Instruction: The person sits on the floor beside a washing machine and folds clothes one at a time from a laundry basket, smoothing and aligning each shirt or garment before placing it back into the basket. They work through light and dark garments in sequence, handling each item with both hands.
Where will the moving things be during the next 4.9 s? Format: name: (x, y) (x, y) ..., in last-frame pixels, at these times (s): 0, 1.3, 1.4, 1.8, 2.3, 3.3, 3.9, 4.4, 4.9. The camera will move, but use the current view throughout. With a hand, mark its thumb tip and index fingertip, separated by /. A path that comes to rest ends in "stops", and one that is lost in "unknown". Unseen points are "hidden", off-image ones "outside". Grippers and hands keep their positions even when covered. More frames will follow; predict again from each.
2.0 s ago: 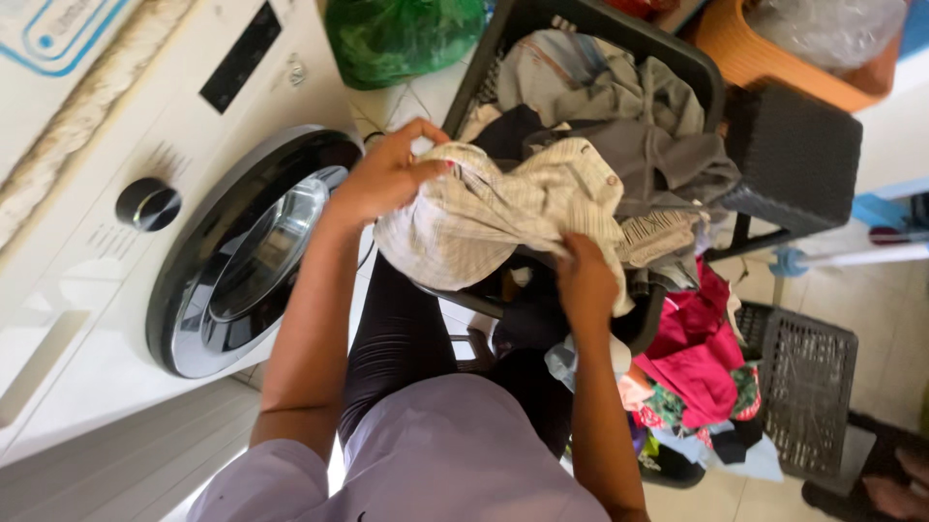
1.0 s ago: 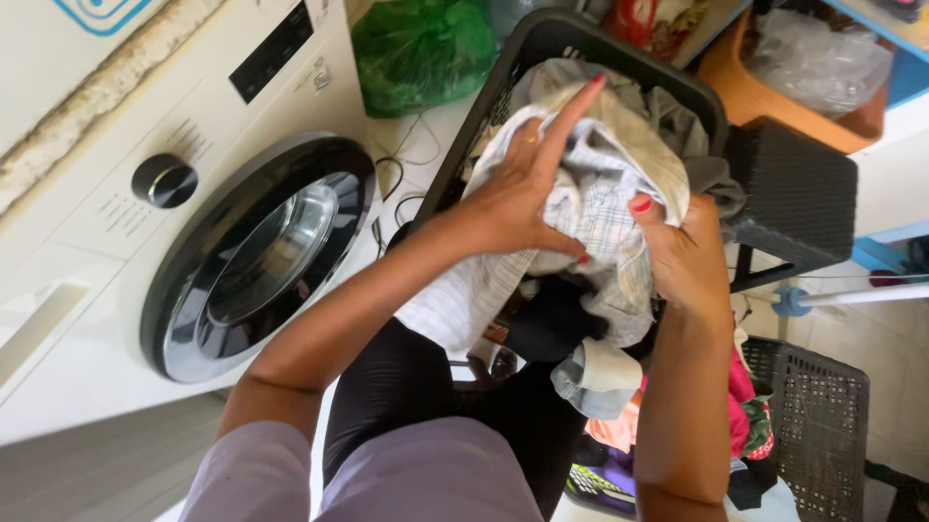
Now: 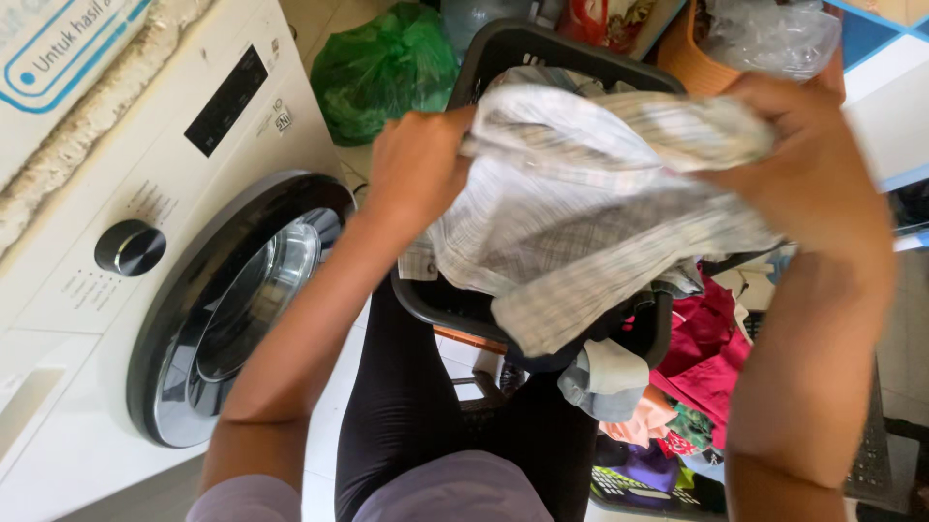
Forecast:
cream plaid shirt: (595, 203) (611, 137) (612, 136) (529, 240) (523, 237) (531, 220) (511, 237) (518, 224) (526, 242)
right hand: (696, 174)/(710, 130) (801, 16)/outside (775, 36)/outside (539, 206)/(547, 167) (571, 158)/(569, 158) (522, 245)/(508, 231) (576, 209)/(603, 160) (504, 237)/(508, 216) (573, 201)/(555, 184)

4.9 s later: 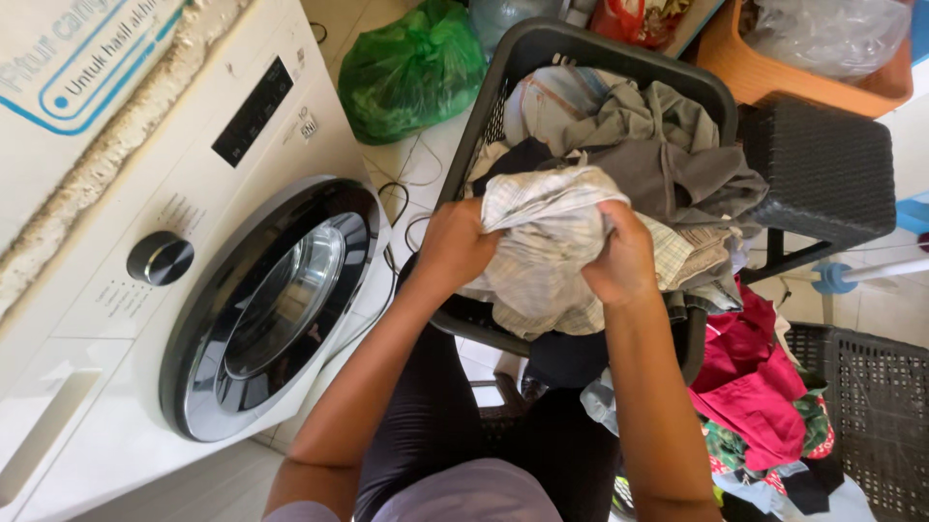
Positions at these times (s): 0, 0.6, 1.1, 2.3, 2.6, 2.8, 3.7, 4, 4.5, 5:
cream plaid shirt: (552, 246) (547, 249) (551, 258) (549, 243) (552, 257) (555, 246) (592, 245) (567, 244) (579, 176) (566, 207)
left hand: (500, 232)/(502, 216) (510, 257)/(510, 214) (520, 261)/(532, 233) (578, 240)/(560, 241) (534, 220)/(527, 232) (555, 227)/(548, 238) (480, 240)/(470, 208) (551, 223)/(562, 160) (494, 176)/(502, 140) (534, 224)/(534, 162)
right hand: (602, 206)/(583, 187) (549, 249)/(556, 216) (579, 214)/(589, 209) (610, 234)/(604, 245) (637, 233)/(645, 241) (588, 256)/(587, 244) outside (607, 260)/(624, 243) (781, 140)/(770, 67) (634, 207)/(644, 209)

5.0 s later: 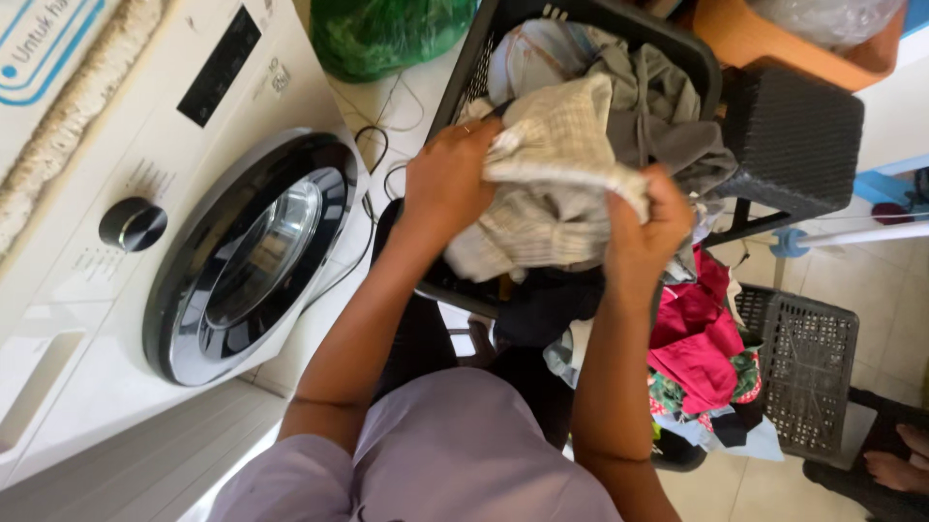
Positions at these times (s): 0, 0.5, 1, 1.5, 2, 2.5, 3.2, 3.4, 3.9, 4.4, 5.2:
cream plaid shirt: (544, 174) (535, 167) (551, 180) (546, 164) (532, 184) (539, 183) (523, 170) (566, 169) (525, 141) (502, 150) (502, 165)
left hand: (511, 190)/(515, 126) (541, 207)/(538, 168) (557, 210)/(532, 181) (533, 204)/(515, 156) (525, 204)/(487, 182) (516, 235)/(495, 221) (510, 205)/(493, 189) (447, 112)/(436, 99) (535, 159)/(509, 163) (494, 178)/(511, 180) (511, 190)/(532, 196)
right hand: (609, 178)/(618, 182) (508, 258)/(506, 249) (582, 243)/(588, 239) (543, 214)/(581, 200) (559, 218)/(577, 208) (593, 223)/(597, 206) (557, 213)/(562, 200) (799, 201)/(776, 178) (591, 192)/(593, 200) (583, 197)/(575, 194) (572, 196)/(573, 202)

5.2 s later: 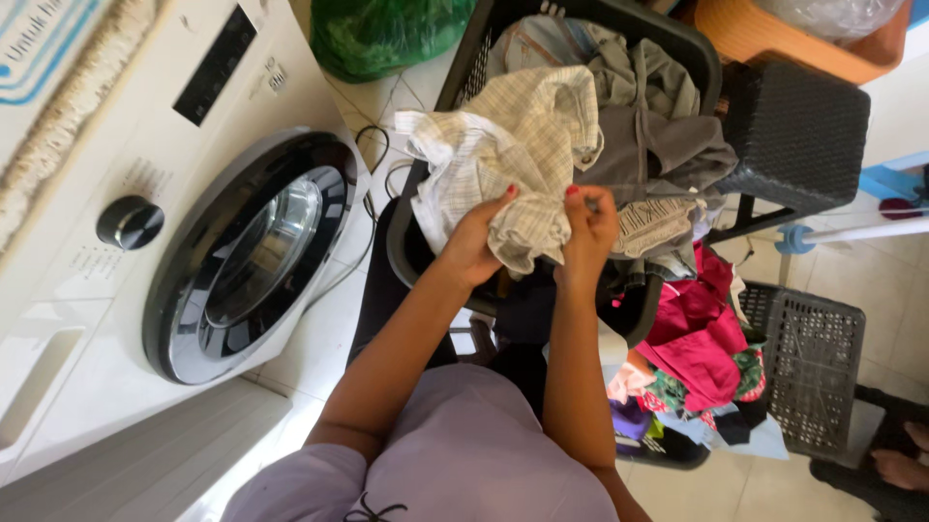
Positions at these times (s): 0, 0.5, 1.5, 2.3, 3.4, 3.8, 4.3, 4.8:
cream plaid shirt: (501, 162) (523, 182) (746, 394) (799, 352) (730, 339) stops
dark gray printed shirt: (650, 167) (650, 167) (650, 167) (650, 167) (632, 262) (548, 232) (502, 178) (632, 131)
left hand: (510, 188)/(531, 194) (548, 231)/(540, 192) (596, 281)/(595, 263) (514, 263)/(517, 232) (500, 203)/(518, 213) (453, 156)/(499, 124) (439, 112)/(453, 70) (435, 169)/(441, 80)
right hand: (572, 193)/(573, 199) (720, 291)/(725, 291) (809, 388)/outside (831, 363)/(898, 395) (612, 296)/(647, 255) (554, 326)/(547, 282) (691, 109)/(667, 120) (838, 142)/(883, 120)

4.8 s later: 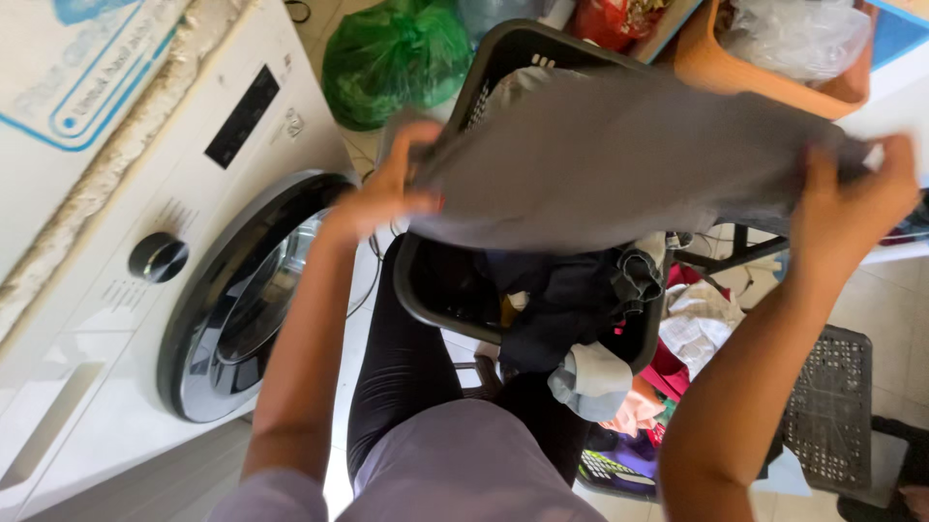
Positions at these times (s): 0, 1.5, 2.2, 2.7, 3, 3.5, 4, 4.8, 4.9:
dark gray printed shirt: (624, 167) (634, 266) (555, 239) (550, 220) (534, 238) (593, 215) (495, 225) (552, 218) (550, 214)
left hand: (441, 205)/(445, 125) (568, 160)/(555, 139) (473, 271)/(470, 188) (492, 204)/(479, 205) (520, 250)/(519, 165) (501, 191)/(514, 160) (422, 172)/(446, 158) (481, 205)/(484, 180) (478, 203)/(482, 179)

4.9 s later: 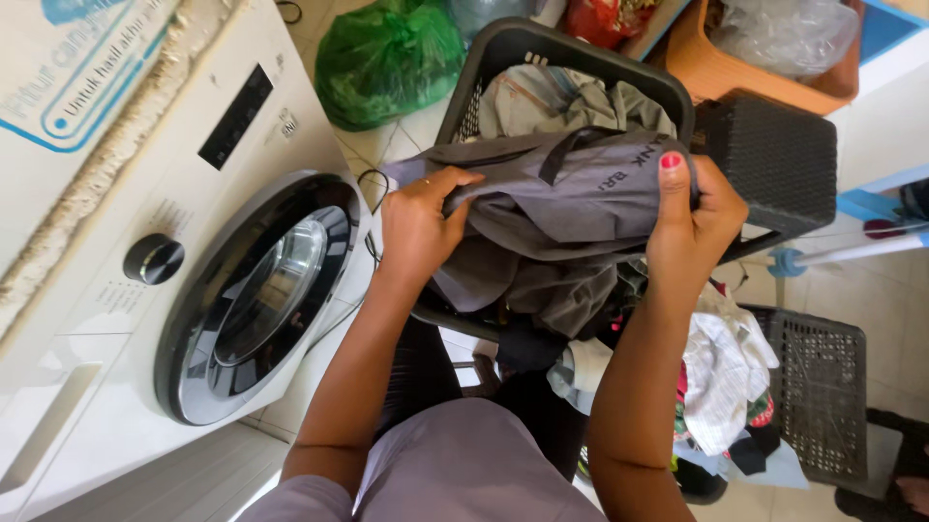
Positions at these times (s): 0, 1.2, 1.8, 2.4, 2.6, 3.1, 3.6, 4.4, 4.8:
dark gray printed shirt: (544, 210) (542, 230) (527, 225) (544, 225) (526, 210) (566, 202) (507, 222) (509, 222) (594, 214)
left hand: (473, 201)/(476, 177) (490, 263)/(473, 213) (492, 200)/(475, 204) (554, 244)/(528, 169) (500, 171)/(497, 161) (569, 250)/(503, 71) (509, 170)/(525, 164) (495, 261)/(499, 208) (447, 217)/(435, 177)
right hand: (666, 158)/(666, 183) (585, 231)/(583, 217) (603, 208)/(641, 167) (585, 248)/(605, 194) (596, 216)/(609, 164) (736, 195)/(731, 148) (591, 233)/(598, 231) (494, 235)/(493, 235) (869, 250)/(855, 230)

